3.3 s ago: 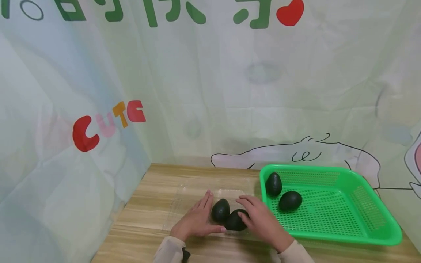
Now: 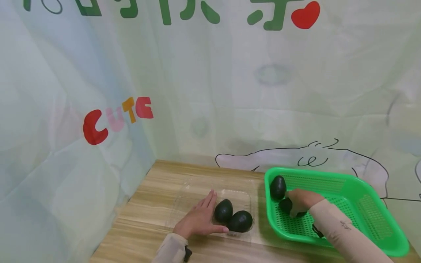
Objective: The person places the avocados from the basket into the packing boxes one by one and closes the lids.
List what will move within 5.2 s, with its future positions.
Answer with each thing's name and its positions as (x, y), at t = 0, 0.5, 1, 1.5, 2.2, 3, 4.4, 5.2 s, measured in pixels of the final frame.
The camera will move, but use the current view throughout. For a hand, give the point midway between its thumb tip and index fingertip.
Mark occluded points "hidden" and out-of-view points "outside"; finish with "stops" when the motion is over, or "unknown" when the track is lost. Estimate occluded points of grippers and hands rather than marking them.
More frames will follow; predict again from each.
dark green avocado: (291, 207) (290, 203) (288, 197) (287, 194) (286, 192) (277, 188) (245, 193) (239, 200)
right hand: (279, 207) (277, 205) (274, 198) (274, 195) (275, 191) (267, 185) (236, 191) (231, 199)

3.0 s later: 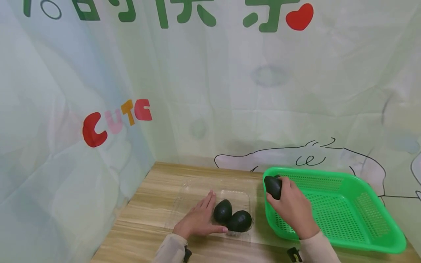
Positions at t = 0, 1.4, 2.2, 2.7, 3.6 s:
dark green avocado: (275, 187) (244, 193) (238, 200) stops
right hand: (265, 185) (235, 191) (230, 199) (229, 199) (237, 200)

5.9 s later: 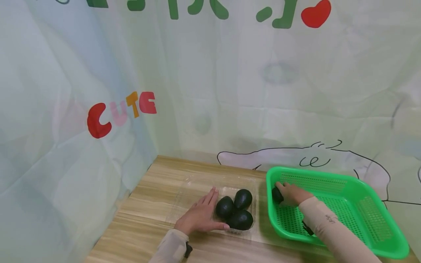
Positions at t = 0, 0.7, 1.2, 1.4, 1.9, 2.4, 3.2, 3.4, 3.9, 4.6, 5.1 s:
dark green avocado: (279, 194) (279, 195) (279, 196) (280, 196) (285, 195) (287, 191) (279, 182) (272, 181) (261, 181) (245, 184) (237, 187)
right hand: (268, 194) (270, 196) (269, 197) (272, 198) (276, 198) (277, 195) (270, 183) (263, 181) (252, 180) (236, 184) (228, 187)

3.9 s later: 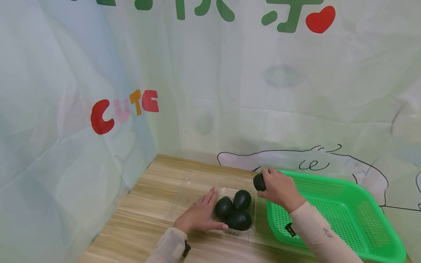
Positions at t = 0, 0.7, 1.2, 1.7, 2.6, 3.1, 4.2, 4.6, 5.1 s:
dark green avocado: (261, 182) (245, 184) (236, 187) (231, 190) stops
right hand: (252, 181) (236, 185) (228, 187) (222, 190) (218, 190) stops

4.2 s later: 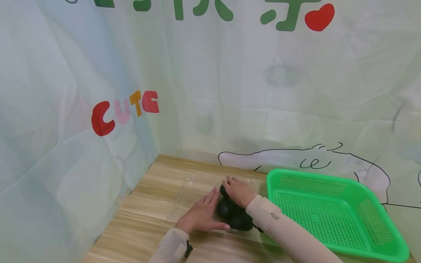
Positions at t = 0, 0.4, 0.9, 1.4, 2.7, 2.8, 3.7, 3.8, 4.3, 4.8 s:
dark green avocado: (228, 190) (228, 191) (228, 190) (236, 186) stops
right hand: (220, 188) (221, 188) (220, 188) (231, 190) (237, 199) (236, 199) (237, 197) stops

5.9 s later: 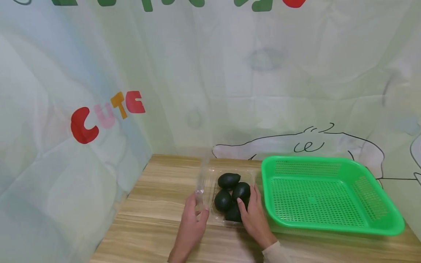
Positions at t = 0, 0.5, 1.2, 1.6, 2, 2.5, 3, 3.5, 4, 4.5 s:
left hand: (198, 197) (207, 198) (212, 204) (212, 208) (213, 211) stops
right hand: (237, 190) (240, 191) (242, 177) (240, 176) (238, 172) (239, 169) (235, 173) stops

